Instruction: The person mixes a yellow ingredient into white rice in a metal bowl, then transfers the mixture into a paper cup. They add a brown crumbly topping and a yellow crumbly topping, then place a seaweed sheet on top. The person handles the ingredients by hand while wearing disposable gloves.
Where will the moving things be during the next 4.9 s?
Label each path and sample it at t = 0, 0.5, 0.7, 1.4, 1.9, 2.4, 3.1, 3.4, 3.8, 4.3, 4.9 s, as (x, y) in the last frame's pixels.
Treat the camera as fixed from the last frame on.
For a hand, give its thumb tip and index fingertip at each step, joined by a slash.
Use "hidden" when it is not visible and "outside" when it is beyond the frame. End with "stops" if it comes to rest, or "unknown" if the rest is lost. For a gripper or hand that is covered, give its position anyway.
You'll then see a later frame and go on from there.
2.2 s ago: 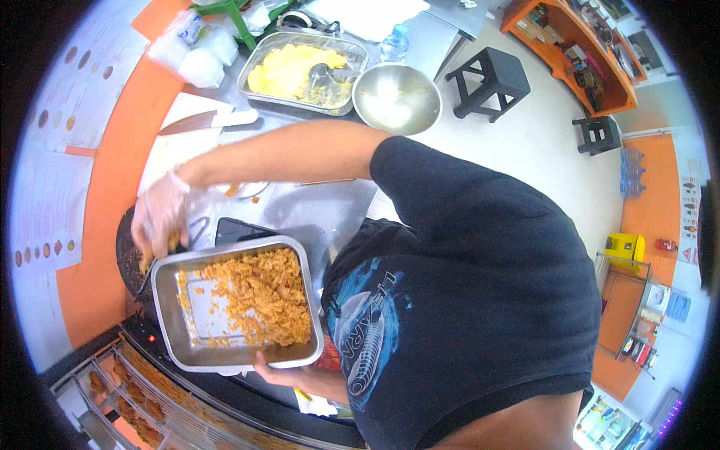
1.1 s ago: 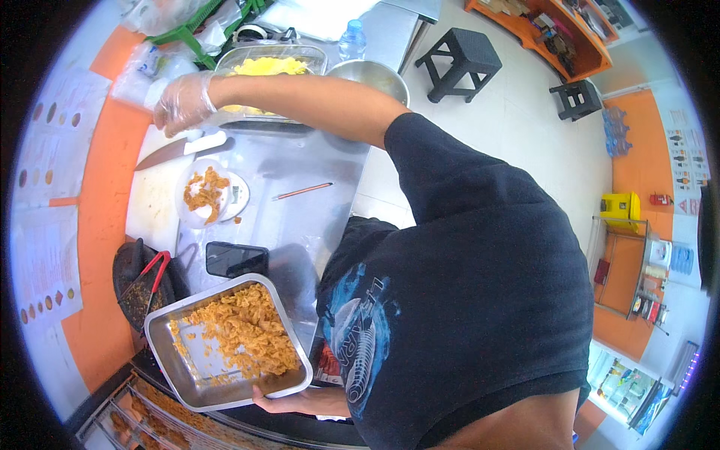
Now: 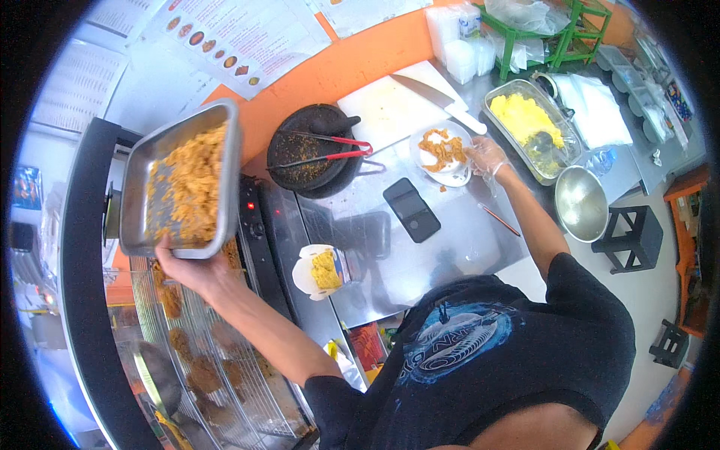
steel tray of fried crispy pieces: (180, 182) (137, 205) (133, 251) stops
clear plastic bowl: (441, 150) (442, 150) (442, 145) (357, 214) (322, 250) (314, 268) (308, 262) (310, 246) (442, 146) (432, 148) (432, 148)
left hand: (163, 235)/(166, 218) (116, 253)/(126, 239) (126, 250)/(135, 237) (297, 304)/(275, 309) (352, 277)/(299, 294) (360, 271)/(312, 293) (328, 290)/(319, 287) (319, 288)/(314, 287) (320, 289)/(308, 283) (348, 290)/(295, 268) (357, 281)/(309, 268)
right hand: (466, 150)/(471, 143) (469, 154)/(468, 150) (470, 148)/(468, 143) (380, 209)/(377, 184) (328, 249)/(329, 217) (295, 264)/(308, 238) (279, 258)/(297, 230) (289, 231)/(304, 202) (460, 152)/(464, 155) (328, 288)/(322, 271) (330, 276)/(327, 263)

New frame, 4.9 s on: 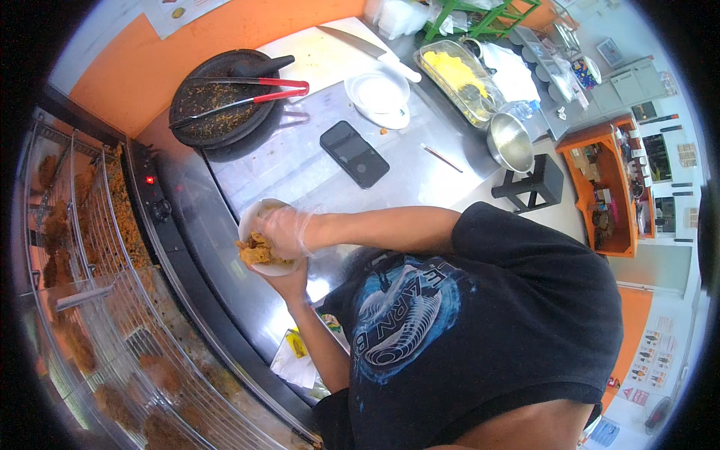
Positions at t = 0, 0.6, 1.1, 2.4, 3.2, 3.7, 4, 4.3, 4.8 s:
left hand: (308, 246)/(243, 245) (306, 252)/(240, 253) (301, 257)/(242, 251) (293, 267)/(254, 245) (297, 266)/(229, 260) (299, 251)/(236, 250) (304, 246)/(243, 246) stops
right hand: (273, 248)/(265, 233) (269, 251)/(259, 243) (264, 251)/(252, 248) (275, 256)/(273, 241) (267, 249)/(258, 242) (259, 255)/(261, 253) (249, 228)/(252, 224) (273, 257)/(271, 257) (193, 166)/(196, 156)

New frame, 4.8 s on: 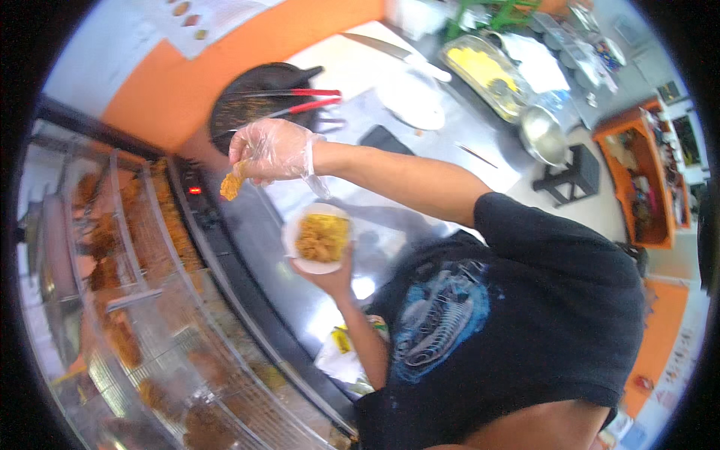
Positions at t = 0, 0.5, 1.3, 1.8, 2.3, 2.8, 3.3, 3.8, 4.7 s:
metal scoop: hidden hidden hidden (504, 79) (492, 76) (476, 91) (491, 95) (469, 85) (496, 87)
left hand: (350, 243)/(290, 250) (336, 242)/(290, 251) (365, 224)/(332, 222) (487, 106)/(464, 89) (484, 109)/(463, 89) (486, 107)/(464, 89) (495, 104)/(472, 88) (494, 105)/(468, 88) (490, 97)/(476, 84)
right hand: (238, 177)/(240, 168) (36, 222)/(40, 213) (496, 85)/(498, 86) (499, 96)/(498, 95) (490, 101)/(490, 98) (487, 107)/(485, 106) (493, 104)/(487, 106) (478, 104)/(475, 103) (500, 101)/(507, 103)

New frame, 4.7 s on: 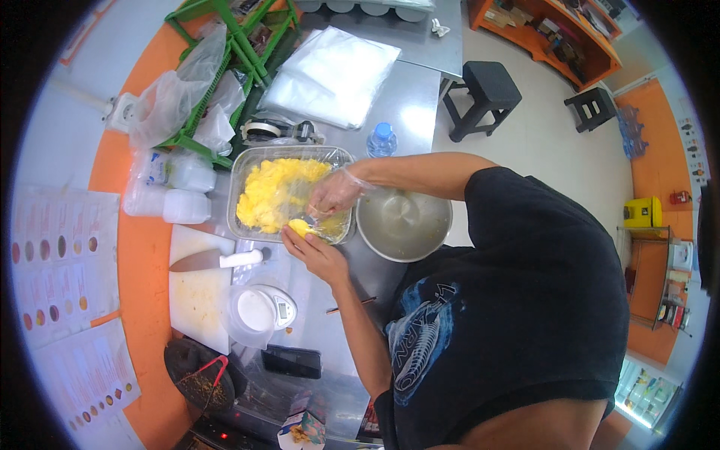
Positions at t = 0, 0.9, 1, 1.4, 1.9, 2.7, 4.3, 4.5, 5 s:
metal scoop: (300, 227) (322, 185) (321, 190) (288, 384) (307, 430) (306, 430) (293, 439) (310, 442) (308, 439)
left hand: (307, 236)/(286, 226) (312, 237)/(287, 231) (319, 260)/(291, 257) (339, 404)/(335, 426) (321, 415)/(302, 439) (319, 411)/(297, 436) (317, 410)/(303, 437) (316, 412)/(297, 439) (316, 410)/(297, 434)
right hand: (322, 218)/(331, 212) (356, 189)/(365, 197) (355, 187)/(351, 198) (304, 375)/(309, 371) (311, 414)/(306, 417) (310, 408)/(304, 423) (318, 437)/(313, 431) (312, 433)/(308, 429) (310, 429)/(306, 424)

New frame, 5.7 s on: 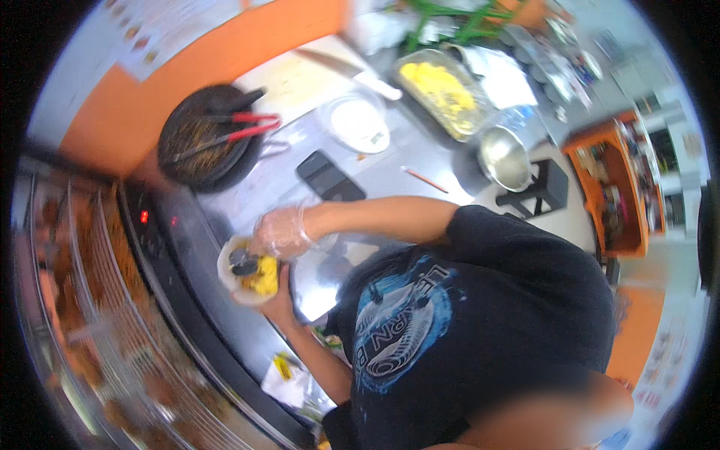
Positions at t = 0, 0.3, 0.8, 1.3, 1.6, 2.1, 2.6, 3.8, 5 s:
metal scoop: (243, 263) (308, 152) (449, 109) (448, 96) stops
small clear packet with green contents: hidden hidden hidden hidden hidden hidden outside (343, 256) (325, 278)
left hand: (284, 266)/(231, 272) (280, 266)/(243, 260) (293, 186)/(264, 176) (472, 32)/(466, 31) outside outside outside (309, 263)/(315, 254) (300, 285)/(296, 277)
right hand: (265, 258)/(260, 250) (350, 158)/(338, 159) (462, 116)/(462, 118) (498, 127)/(500, 125) (519, 132)/(519, 127) (521, 134)/(523, 129) (524, 131)/(526, 127) (353, 244)/(348, 238) (335, 267)/(330, 264)

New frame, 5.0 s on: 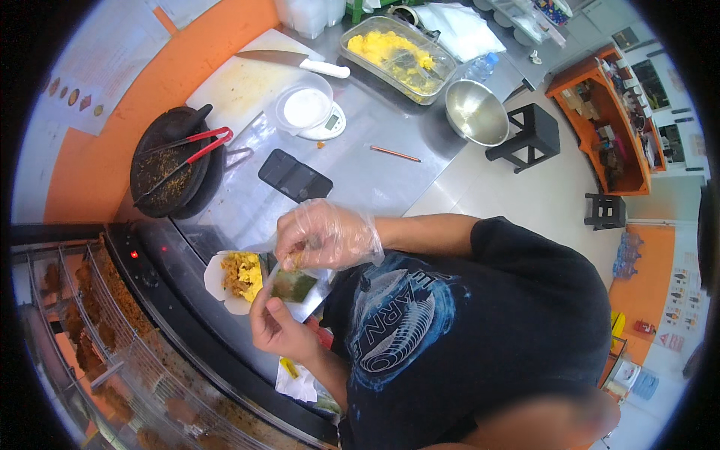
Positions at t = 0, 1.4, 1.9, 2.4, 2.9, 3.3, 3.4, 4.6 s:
small clear packet with green contents: (291, 282) hidden hidden hidden (265, 324) (268, 300) (271, 297) (311, 323)
left hand: (270, 293)/(267, 285) (332, 369)/(291, 362) (269, 346)/(244, 348) (254, 348)/(246, 345) (262, 324)/(264, 324) (267, 299)/(277, 306) (270, 294)/(279, 304) (286, 323)/(299, 324)
right hand: (294, 271)/(290, 269) (323, 386)/(322, 385) (290, 412)/(265, 399) (259, 401)/(238, 385) (273, 310)/(260, 305) (252, 291)/(238, 280) (250, 273)/(241, 264) (270, 266)/(304, 283)

